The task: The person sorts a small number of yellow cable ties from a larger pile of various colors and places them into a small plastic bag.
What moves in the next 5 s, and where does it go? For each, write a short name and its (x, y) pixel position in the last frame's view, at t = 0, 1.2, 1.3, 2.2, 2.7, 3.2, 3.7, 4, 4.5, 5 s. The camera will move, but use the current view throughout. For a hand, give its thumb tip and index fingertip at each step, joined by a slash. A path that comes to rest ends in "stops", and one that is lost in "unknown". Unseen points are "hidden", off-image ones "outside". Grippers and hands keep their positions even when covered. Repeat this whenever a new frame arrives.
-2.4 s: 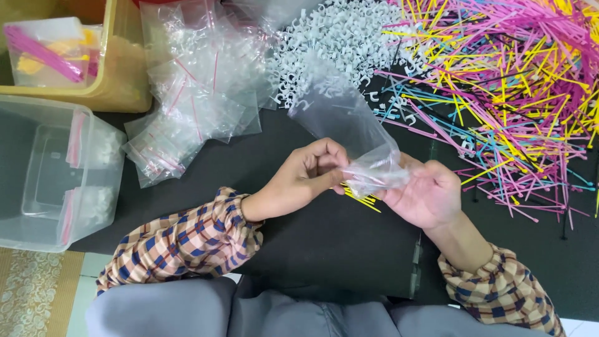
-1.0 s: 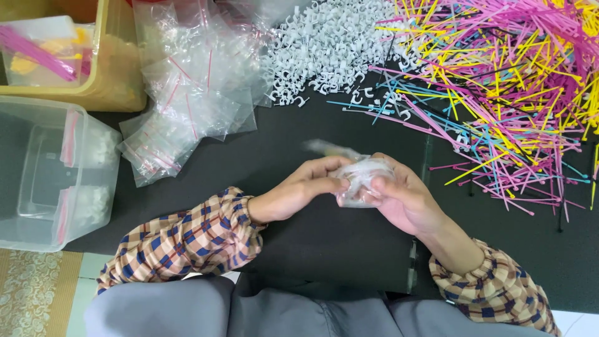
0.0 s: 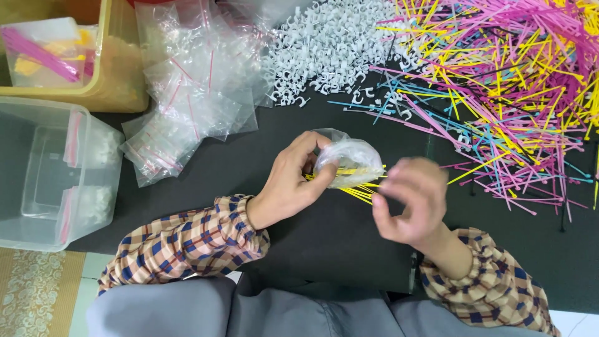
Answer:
clear plastic bag: (346, 159) (341, 157) (336, 176) (282, 133) (283, 134) (282, 132) (280, 132) (282, 134) (309, 175) (306, 165)
small bunch of yellow cable ties: (352, 185) (352, 185) (352, 185) (352, 185) (347, 169) (353, 174) stops
left hand: (331, 165)/(332, 156) (273, 87)/(304, 112) (282, 90)/(322, 126) (282, 99)/(308, 103) (285, 95)/(310, 111) (285, 94)/(309, 111) (285, 95)/(309, 111) (285, 98)/(310, 113) (318, 153)/(342, 151) (304, 138)/(328, 149)
right hand: (373, 197)/(383, 184) (374, 183)/(376, 166) (365, 199)/(366, 179) (353, 185)/(357, 156) (362, 175)/(360, 169) (378, 161)/(373, 156) (371, 170)/(368, 163) (388, 156)/(383, 153) (365, 180)/(359, 173) (365, 183)/(372, 162)

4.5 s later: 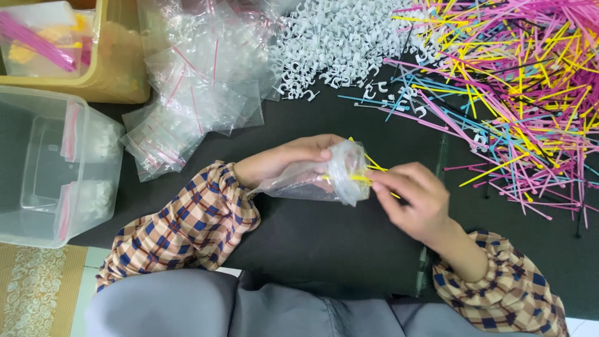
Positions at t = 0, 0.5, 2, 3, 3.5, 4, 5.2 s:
clear plastic bag: (318, 176) (315, 165) (294, 136) (299, 140) (325, 184) (291, 133) (327, 172)
small bunch of yellow cable ties: (360, 175) (366, 175) (366, 175) (366, 175) (332, 187) (359, 170) (364, 170)
left hand: (330, 153)/(353, 150) (313, 136)/(338, 147) (293, 103)/(316, 117) (308, 100)/(333, 115) (339, 164)/(360, 163) (281, 97)/(320, 107) (335, 154)/(356, 142)
right hand: (377, 182)/(371, 174) (376, 185)/(385, 163) (389, 166)/(399, 178) (406, 155)/(403, 152) (380, 199)/(367, 169) (377, 173)/(379, 169) (391, 167)/(391, 163)

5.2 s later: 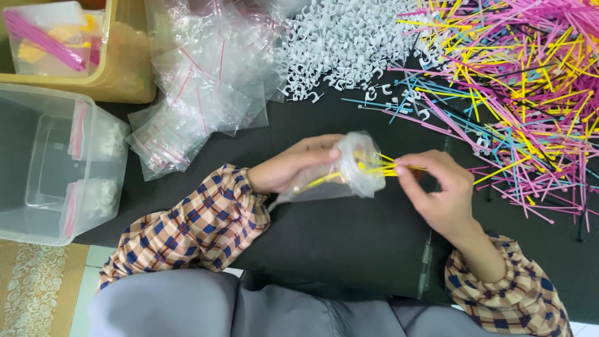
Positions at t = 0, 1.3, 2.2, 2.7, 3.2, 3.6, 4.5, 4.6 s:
clear plastic bag: (332, 170) (298, 125) (305, 131) (318, 154) (334, 193) (301, 140) (323, 160) (325, 164)
small bunch of yellow cable ties: (370, 168) (306, 138) (309, 145) (318, 164) (343, 195) (310, 154) (325, 166) (325, 171)
left hand: (341, 153)/(361, 141) (290, 84)/(321, 104) (305, 94)/(332, 113) (319, 131)/(350, 124) (349, 175)/(372, 170) (306, 98)/(338, 108) (323, 137)/(351, 137) (330, 140)/(354, 138)
right hand: (396, 166)/(396, 162) (403, 156)/(399, 155) (404, 156)/(402, 154) (449, 150)/(447, 147) (392, 216)/(381, 178) (395, 168)/(401, 144) (421, 160)/(421, 157) (406, 166)/(403, 163)

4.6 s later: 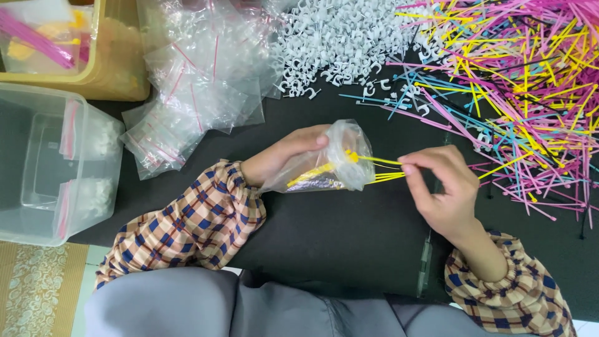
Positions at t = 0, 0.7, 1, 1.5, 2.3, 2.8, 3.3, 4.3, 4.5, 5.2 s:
clear plastic bag: (323, 161) (286, 124) (296, 129) (318, 153) (292, 128) (311, 146) (325, 180) (326, 193) (325, 186) (333, 182)
small bunch of yellow cable ties: (323, 168) (295, 137) (300, 141) (314, 156) (298, 140) (307, 151) (325, 181) (328, 195) (330, 191) (336, 188)
left hand: (327, 137)/(352, 135) (277, 89)/(316, 103) (289, 84)/(327, 104) (316, 134)/(349, 136) (289, 86)/(328, 110) (302, 124)/(337, 136) (336, 166)/(362, 155) (339, 176)/(367, 167) (333, 169)/(361, 162) (334, 165)/(364, 158)
right hand: (405, 162)/(402, 159) (380, 178)/(383, 155) (380, 171)/(382, 169) (422, 155)/(421, 154) (379, 178)/(379, 163) (432, 152)/(432, 151) (375, 199)/(367, 174) (365, 226)/(350, 202) (372, 217)/(378, 177) (395, 202)/(379, 178)

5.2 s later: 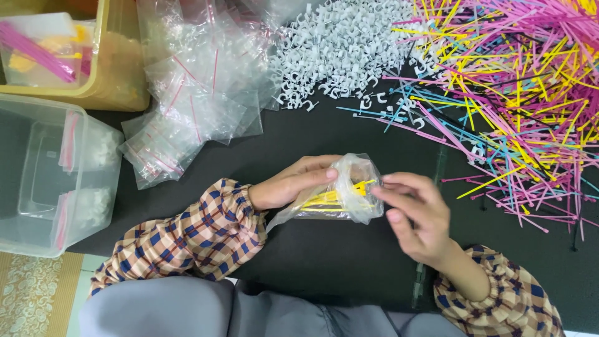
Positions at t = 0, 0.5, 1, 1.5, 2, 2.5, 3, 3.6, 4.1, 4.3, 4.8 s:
clear plastic bag: (332, 191) (337, 192) (357, 168) (358, 186) (370, 201) (376, 196) (373, 196) (367, 200) (370, 204) (372, 187) (380, 147)
small bunch of yellow cable ties: (335, 198) (337, 201) (357, 183) (358, 186) (359, 194) (363, 185) (363, 187) (361, 192) (366, 190) (355, 170) (325, 125)
left hand: (333, 175)/(362, 168) (330, 167)/(354, 177) (351, 193)/(370, 150) (352, 205)/(369, 174) (353, 207)/(368, 191) (354, 203)/(370, 191) (352, 208)/(369, 196) (355, 215)/(370, 205) (360, 211)/(371, 207) (350, 184)/(358, 187) (322, 141)/(330, 147)
right hand: (393, 211)/(377, 188) (367, 218)/(364, 185) (402, 185)/(389, 156) (388, 204)/(401, 139) (399, 210)/(399, 191) (399, 190)/(410, 189) (390, 193)/(399, 171) (388, 195)/(386, 184) (386, 192)/(381, 189) (402, 184)/(397, 161) (501, 166)/(492, 173)

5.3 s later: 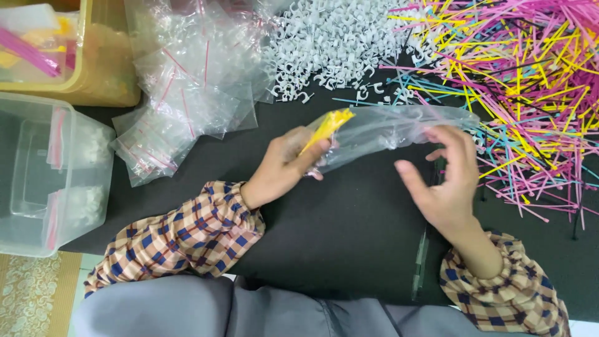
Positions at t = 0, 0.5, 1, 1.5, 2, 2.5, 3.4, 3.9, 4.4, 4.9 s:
clear plastic bag: (379, 133) (365, 150) (359, 162) (344, 160) (342, 161) (340, 176) (338, 192) (338, 199) (345, 170) (361, 156)
small bunch of yellow cable ties: (327, 128) (330, 145) (313, 153) hidden hidden hidden (297, 190) (288, 230) (299, 213) (353, 198)
left hand: (325, 146)/(337, 145) (333, 155)/(326, 176) (325, 145)/(312, 112) (325, 179)/(332, 160) (339, 194)/(338, 149) (341, 220)/(345, 158) (344, 233)/(348, 184) (335, 193)/(333, 154) (325, 159)/(314, 135) (335, 173)/(337, 155)
right hand: (403, 160)/(427, 130) (431, 147)/(444, 127) (433, 162)/(436, 142) (442, 144)/(433, 128) (411, 180)/(407, 180) (459, 134)/(470, 122) (371, 189)/(377, 135) (416, 156)/(410, 116) (468, 145)/(491, 114) (382, 177)/(368, 159)

